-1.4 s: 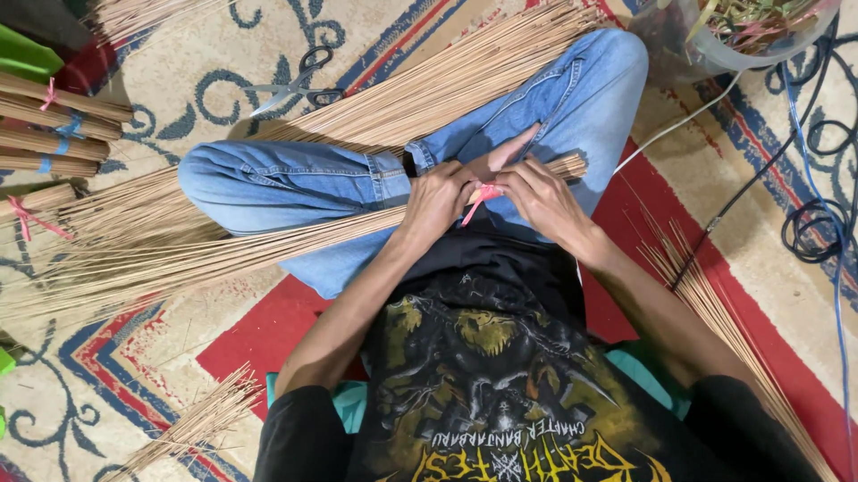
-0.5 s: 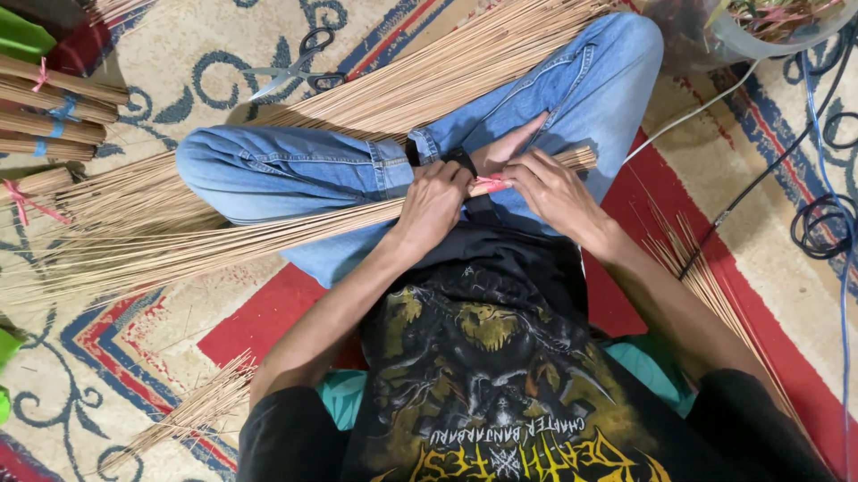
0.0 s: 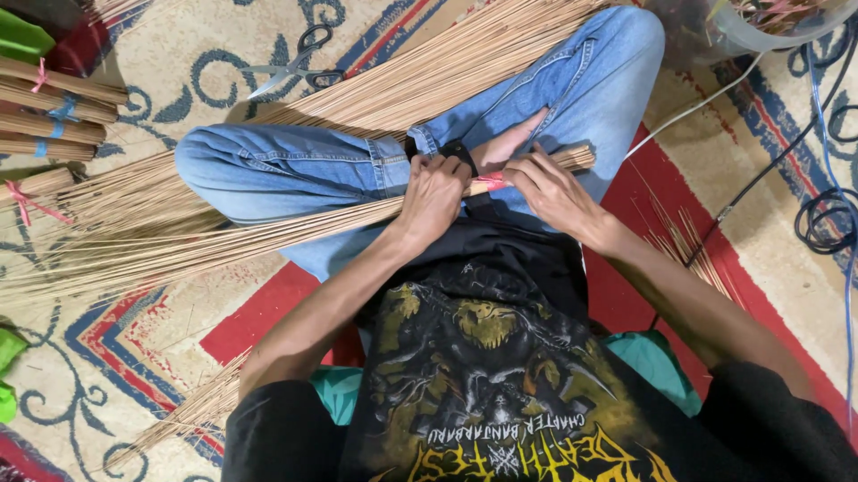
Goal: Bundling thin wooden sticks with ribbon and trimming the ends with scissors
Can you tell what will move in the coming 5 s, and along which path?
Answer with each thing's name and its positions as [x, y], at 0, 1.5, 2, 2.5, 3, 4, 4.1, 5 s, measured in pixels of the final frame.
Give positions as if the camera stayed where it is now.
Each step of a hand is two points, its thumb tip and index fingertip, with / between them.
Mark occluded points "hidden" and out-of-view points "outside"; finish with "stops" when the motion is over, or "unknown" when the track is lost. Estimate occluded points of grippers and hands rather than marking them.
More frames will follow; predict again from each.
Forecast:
bundle of thin wooden sticks with pink ribbon: [335, 221] [361, 217] [356, 217] [366, 225] [364, 249] [359, 255] [359, 257] [321, 239]
left hand: [471, 182]/[461, 184] [530, 200]/[529, 178] [560, 201]/[520, 181] [570, 187]/[533, 195] [580, 217]/[538, 211] [592, 197]/[566, 207] [600, 201]/[567, 216] [560, 188]/[554, 194]
right hand: [510, 179]/[508, 178] [619, 148]/[593, 102] [600, 168]/[602, 145] [600, 177]/[607, 152] [595, 186]/[592, 155] [594, 192]/[594, 190] [592, 198]/[592, 198] [570, 195]/[578, 195]

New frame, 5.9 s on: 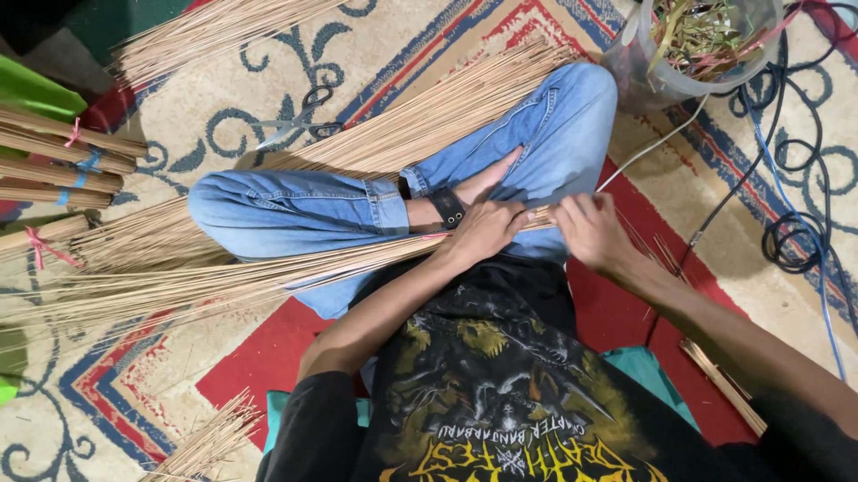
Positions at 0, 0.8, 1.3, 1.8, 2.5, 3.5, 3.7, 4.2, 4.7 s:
bundle of thin wooden sticks with pink ribbon: [322, 265] [325, 261] [328, 260] [328, 262] [337, 258] [342, 259] [328, 262] [349, 241] [443, 214]
left hand: [532, 217]/[524, 215] [527, 218]/[519, 221] [526, 217]/[516, 221] [528, 217]/[516, 222] [532, 243]/[520, 226] [517, 253]/[508, 192] [448, 259]/[422, 230] [422, 245]/[400, 232] [445, 221]/[439, 209]
right hand: [555, 223]/[562, 219] [547, 227]/[547, 222] [545, 227]/[546, 227] [550, 228]/[549, 222] [589, 209]/[583, 189] [557, 234]/[563, 214] [561, 225]/[558, 198] [540, 202]/[537, 186] [482, 226]/[496, 214]

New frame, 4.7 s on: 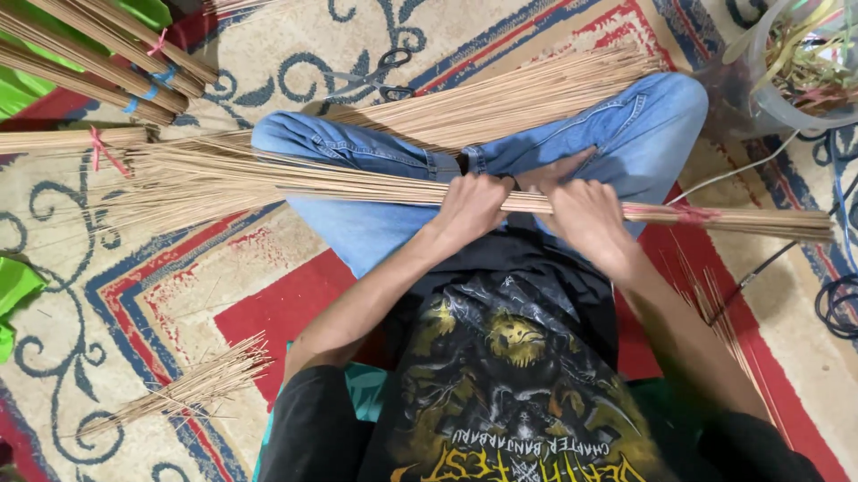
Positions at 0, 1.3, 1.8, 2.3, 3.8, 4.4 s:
bundle of thin wooden sticks with pink ribbon: [503, 199] [635, 214] [625, 186] [645, 171] [573, 99] [587, 96]
left hand: [501, 208]/[499, 194] [521, 207]/[512, 202] [508, 182]/[501, 180] [480, 169]/[475, 164] [354, 112]/[347, 97] [422, 92]/[425, 102]
right hand: [541, 219]/[557, 210] [571, 216]/[577, 204] [531, 184]/[541, 178] [552, 168]/[563, 177] [431, 136]/[447, 124] [515, 172]/[507, 116]

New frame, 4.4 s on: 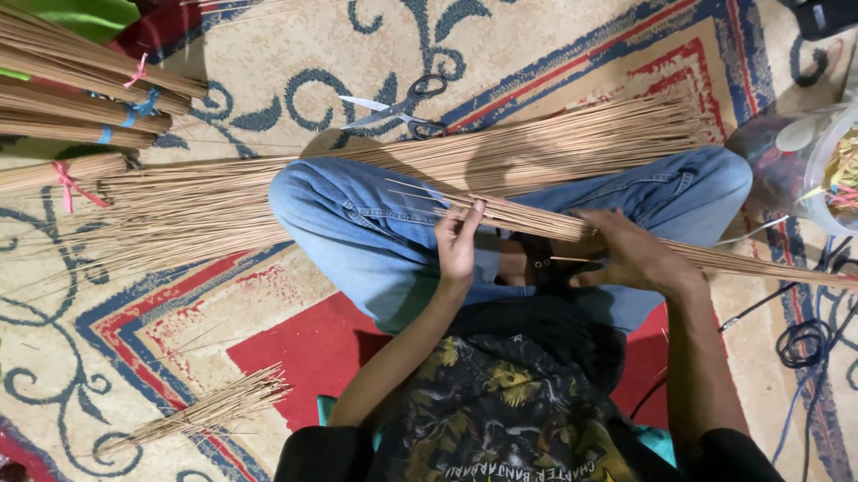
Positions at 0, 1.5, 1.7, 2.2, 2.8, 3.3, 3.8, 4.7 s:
bundle of thin wooden sticks with pink ribbon: [670, 250] [655, 249] [654, 251] [663, 252] [651, 251] [659, 249] [654, 250] [628, 244]
left hand: [487, 200]/[489, 210] [534, 238]/[522, 213] [539, 231]/[531, 213] [538, 223]/[532, 215] [522, 222]/[516, 212] [469, 192]/[493, 198] [460, 196]/[481, 199] [306, 110]/[359, 98]
right hand: [574, 288]/[569, 219] [532, 232]/[544, 231] [537, 233]/[545, 235] [563, 239]/[569, 224] [547, 231]/[550, 227] [532, 229]/[549, 234] [490, 231]/[505, 214] [427, 117]/[428, 93]

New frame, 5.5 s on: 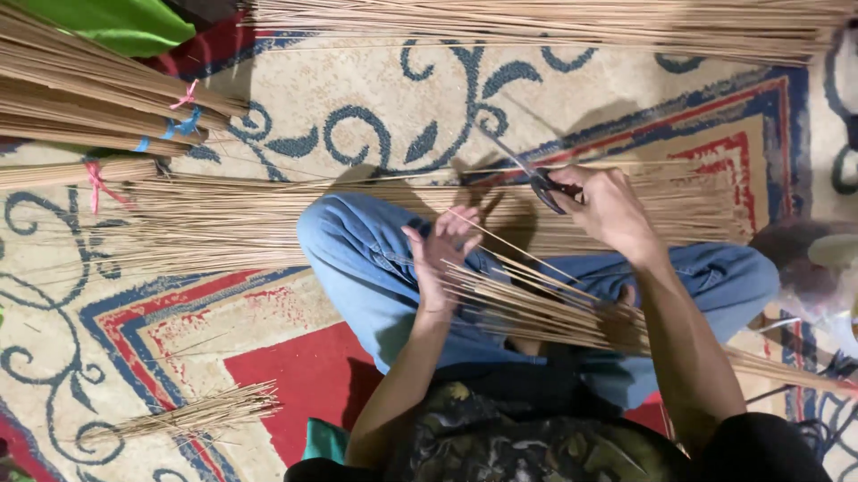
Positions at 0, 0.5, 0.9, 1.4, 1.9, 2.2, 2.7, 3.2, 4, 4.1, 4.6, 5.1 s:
bundle of thin wooden sticks with pink ribbon: [650, 337] [683, 362] [670, 360] [682, 365] [669, 365] [669, 363] [662, 367] [669, 379] [668, 393] [669, 393] [675, 400] [676, 403]
black-handled scissors: [530, 171] [628, 278] [593, 321] [625, 318] [605, 267] [598, 272] [620, 280] [595, 345] [494, 364] [490, 354] [485, 338] [484, 336]
left hand: [401, 227]/[462, 206] [410, 269]/[490, 244] [399, 315]/[470, 278] [403, 359]/[444, 300] [481, 334]/[464, 282] [455, 277]/[477, 287] [434, 273]/[459, 301] [447, 270]/[461, 302] [439, 284]/[472, 306] stops
right hand: [557, 200]/[550, 180] [639, 337]/[631, 275] [624, 397]/[568, 315] [669, 394]/[595, 315] [610, 318]/[581, 271] [604, 319]/[576, 273] [616, 331]/[593, 275] [654, 425]/[565, 351] [514, 414]/[474, 387] [509, 402]/[471, 376] [503, 382]/[466, 360] [500, 381]/[465, 362]

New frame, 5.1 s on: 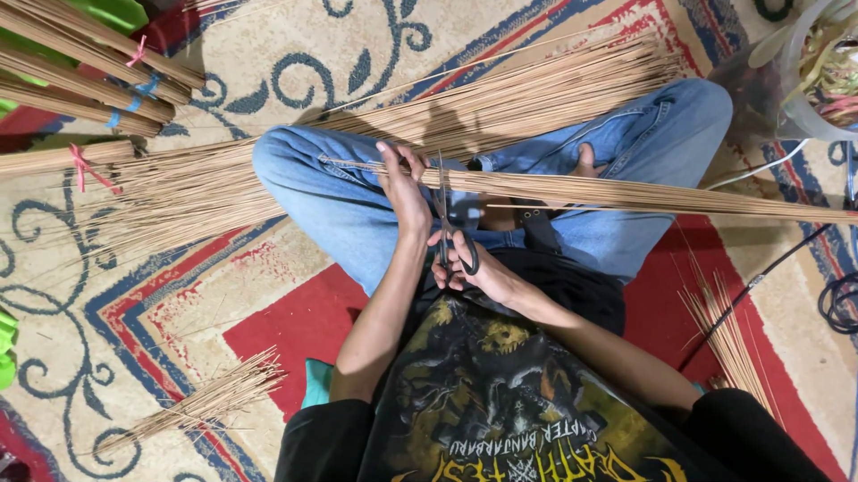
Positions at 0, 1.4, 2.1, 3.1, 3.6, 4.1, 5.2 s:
bundle of thin wooden sticks with pink ribbon: [630, 195] [610, 190] [615, 191] [624, 194] stops
black-handled scissors: [445, 217] [428, 222] [449, 259] [448, 244] [441, 236] stops
left hand: [377, 143]/[412, 162] [374, 164]/[368, 149] [409, 198]/[412, 214] [427, 202]/[423, 199] [423, 211]/[421, 208] stops
right hand: [456, 230]/[430, 241] [438, 241]/[415, 239] [467, 283]/[440, 284] [460, 268]/[435, 265] [448, 260]/[427, 256] [435, 272]/[429, 254] [436, 253]/[420, 257]

